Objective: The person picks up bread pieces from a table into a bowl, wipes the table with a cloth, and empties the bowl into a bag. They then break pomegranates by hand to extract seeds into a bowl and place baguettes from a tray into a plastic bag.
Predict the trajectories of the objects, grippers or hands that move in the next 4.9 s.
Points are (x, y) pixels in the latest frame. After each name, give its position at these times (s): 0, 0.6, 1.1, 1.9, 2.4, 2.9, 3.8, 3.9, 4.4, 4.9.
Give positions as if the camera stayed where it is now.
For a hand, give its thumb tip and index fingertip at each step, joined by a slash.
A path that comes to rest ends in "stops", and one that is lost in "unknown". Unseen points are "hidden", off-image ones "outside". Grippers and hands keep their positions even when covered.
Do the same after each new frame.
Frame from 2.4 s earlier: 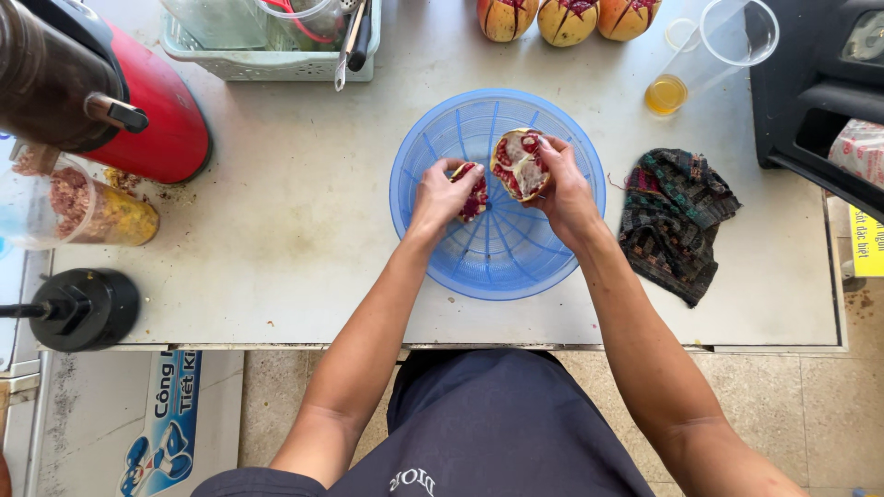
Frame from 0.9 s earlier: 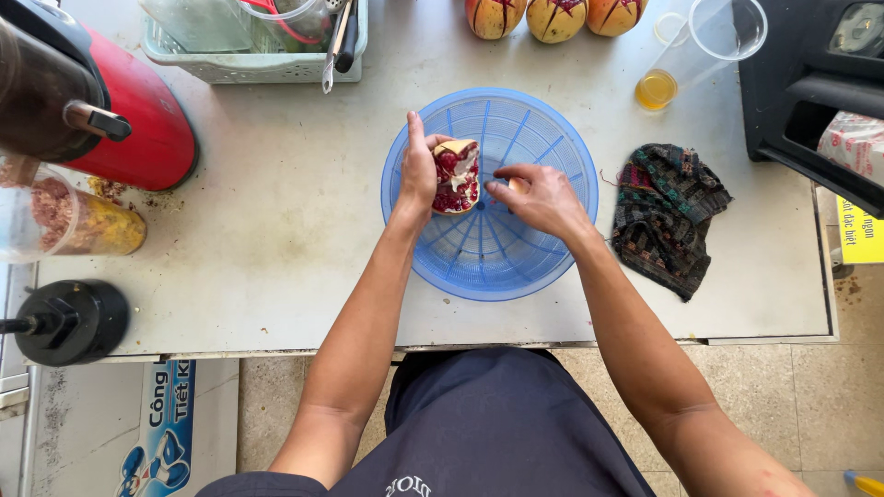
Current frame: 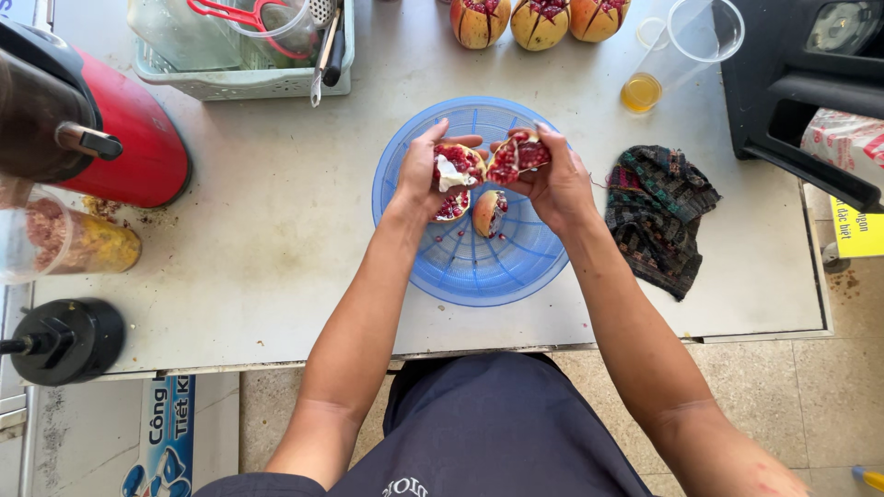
split pomegranate: (486, 163) (494, 174) (508, 175) (497, 152) (512, 163) (502, 164) (511, 164) stops
scored red-yellow pomegranate: (479, 19) (479, 19) (479, 19) (479, 19) (479, 19) (479, 19) outside outside outside outside
left hand: (444, 119)/(482, 137) (526, 113)/(518, 115) (467, 89)/(479, 87) (472, 113)/(482, 149) (493, 124)/(489, 152) (456, 107)/(479, 136) (484, 120)/(480, 121) (488, 113)/(482, 113) (492, 101)/(487, 98) (503, 92)/(498, 90)
right hand: (546, 129)/(516, 133) (497, 176)/(507, 162) (463, 220)/(463, 136) (520, 134)/(509, 112) (515, 130)/(498, 131) (530, 123)/(539, 113) (519, 42)/outside (518, 48)/outside (526, 47)/outside (529, 26)/outside

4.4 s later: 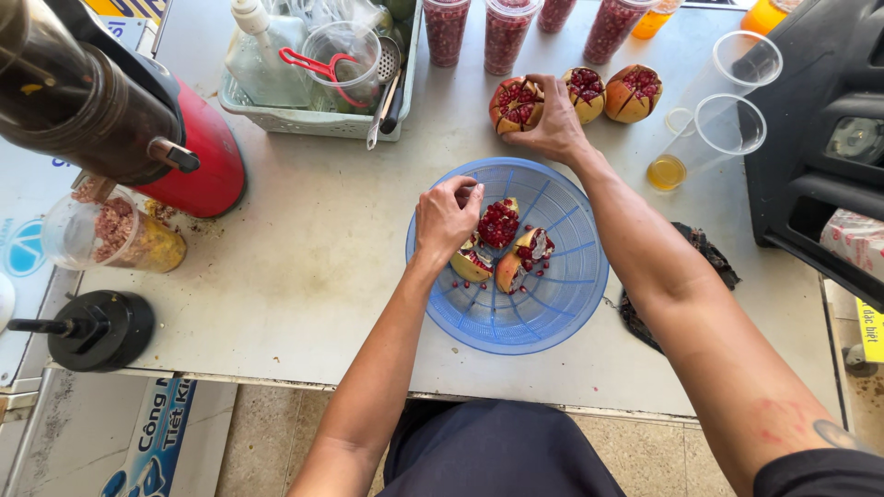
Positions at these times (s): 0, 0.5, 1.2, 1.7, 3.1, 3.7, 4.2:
scored red-yellow pomegranate: (517, 106) (532, 105) (480, 234) (479, 256) (524, 262) (530, 245) (516, 258)
left hand: (479, 187)/(474, 184) (489, 180)/(484, 177) (469, 184)/(462, 201) (465, 197)/(469, 231) (487, 209)/(492, 226) (451, 197)/(478, 211) (461, 194)/(472, 199)
right hand: (506, 140)/(531, 75) (508, 125)/(541, 70) (479, 202)/(485, 187) (469, 219)/(470, 204) (494, 230)/(489, 217) (566, 197)/(537, 199) (495, 227)/(494, 213)

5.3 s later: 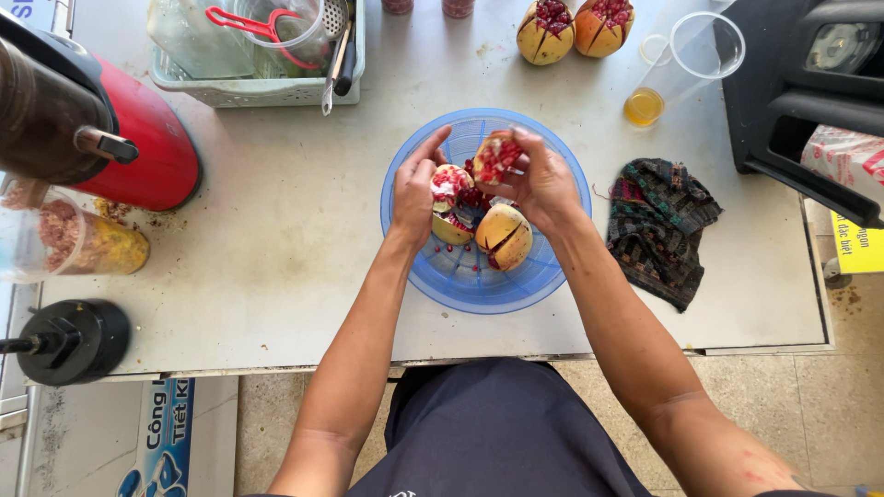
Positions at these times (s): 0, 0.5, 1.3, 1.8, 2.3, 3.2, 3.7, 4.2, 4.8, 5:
scored red-yellow pomegranate: (475, 174) (479, 175) (489, 172) (491, 165) (477, 165) (473, 177) (461, 178) (471, 165) (480, 155) (480, 155)
scored yellow pomegranate: (546, 33) (546, 33) (546, 33) (546, 33) (546, 33) (546, 33) (546, 33) outside outside outside
left hand: (432, 164)/(450, 130) (440, 154)/(445, 140) (495, 158)/(487, 141) (474, 127)/(473, 154) (457, 113)/(481, 139) (446, 132)/(460, 127) (407, 137)/(449, 147) (473, 181)/(477, 149) (441, 127)/(439, 117) (443, 94)/(435, 74)
right hand: (522, 131)/(496, 137) (465, 166)/(475, 114) (488, 200)/(497, 131) (488, 139)/(487, 137) (502, 139)/(489, 134) (467, 167)/(463, 153) (514, 125)/(502, 122) (492, 22)/outside (497, 40)/outside (476, 25)/outside

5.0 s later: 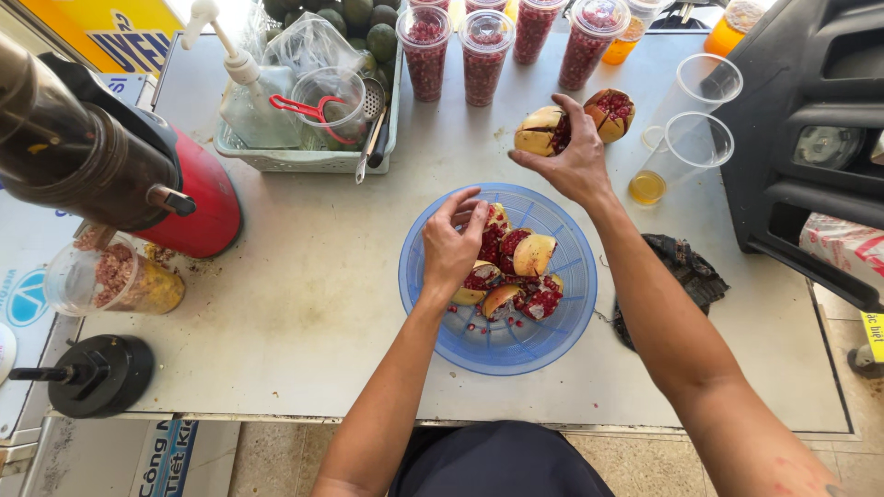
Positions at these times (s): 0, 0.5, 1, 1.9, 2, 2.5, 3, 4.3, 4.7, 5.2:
scored yellow pomegranate: (544, 133) (478, 267) (466, 285) (466, 287) (466, 289) (466, 291) (463, 288) (474, 285) (481, 283) (487, 275)
left hand: (485, 205)/(478, 188) (471, 237)/(469, 240) (458, 240)/(468, 270) (467, 264)/(453, 260) (469, 269)/(462, 270) (426, 244)/(452, 260) (417, 251)/(440, 258) (434, 239)/(452, 267) (448, 233)/(461, 267) (422, 232)/(445, 244)
right hand: (514, 156)/(557, 94) (474, 246)/(479, 228) (470, 255)/(472, 240) (477, 276)/(480, 261) (475, 281)/(471, 262) (512, 280)/(507, 267) (519, 284)/(509, 266) (500, 308)/(504, 301) (493, 256)/(516, 247) (519, 263)/(527, 246)

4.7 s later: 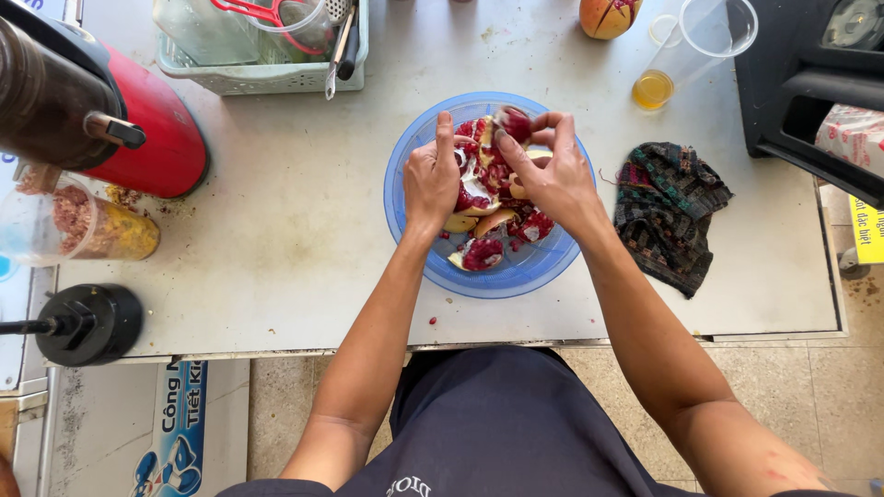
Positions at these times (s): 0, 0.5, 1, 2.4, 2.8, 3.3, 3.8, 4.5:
scored yellow pomegranate: (481, 168) (487, 160) (478, 166) (455, 146) (467, 151) (474, 160) (449, 147) (465, 160)
left hand: (446, 114)/(466, 156) (416, 117)/(445, 130) (444, 99)/(478, 151) (387, 107)/(441, 119) (429, 106)/(432, 67) (436, 100)/(465, 101) (386, 107)/(447, 122) (452, 127)/(472, 140)
right hand: (502, 137)/(530, 124) (534, 144)/(543, 122) (499, 156)/(507, 129) (488, 153)/(493, 129) (465, 145)/(457, 121) (520, 117)/(491, 123) (497, 160)/(503, 134) (497, 149)/(491, 132)

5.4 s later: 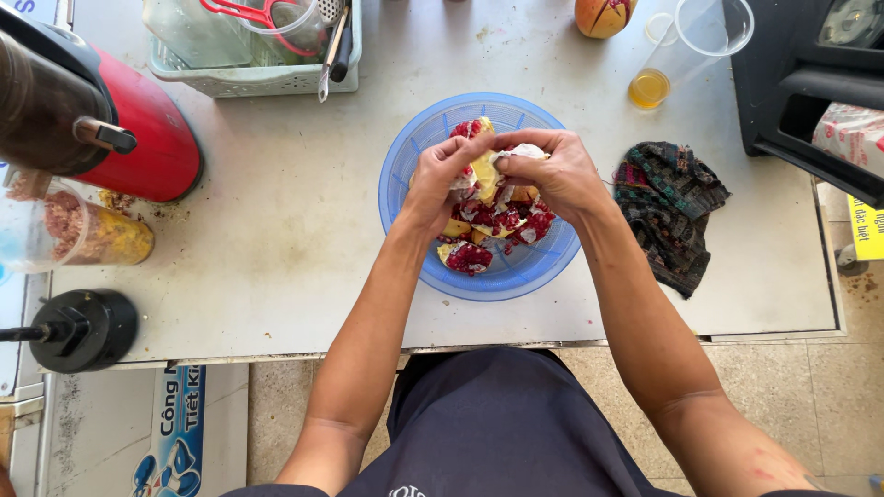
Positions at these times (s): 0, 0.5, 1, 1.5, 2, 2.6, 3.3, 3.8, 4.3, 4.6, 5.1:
scored yellow pomegranate: (478, 174) (493, 172) (482, 147) (505, 155) (497, 134) (497, 134) (497, 134) (497, 134) hidden hidden hidden
scored orange-red pomegranate: (604, 14) (604, 14) (604, 14) (604, 14) (604, 14) (604, 14) outside outside (394, 85) (389, 91) (400, 89)
left hand: (484, 130)/(488, 147) (472, 181)/(485, 159) (478, 151)/(470, 101) (457, 146)/(461, 121) (425, 154)/(431, 138) (403, 205)/(401, 199) (471, 109)/(475, 98) (493, 26)/(467, 8) (414, 79)/(438, 99) (413, 77)/(435, 116) (397, 72)/(431, 104)
right hand: (500, 160)/(494, 141) (540, 156)/(532, 137) (489, 170)/(502, 118) (485, 147)/(481, 118) (489, 127)/(479, 112) (520, 55)/(515, 40) outside (475, 50)/outside (424, 104)/(433, 81) (424, 105)/(433, 89) (485, 87)/(463, 81)

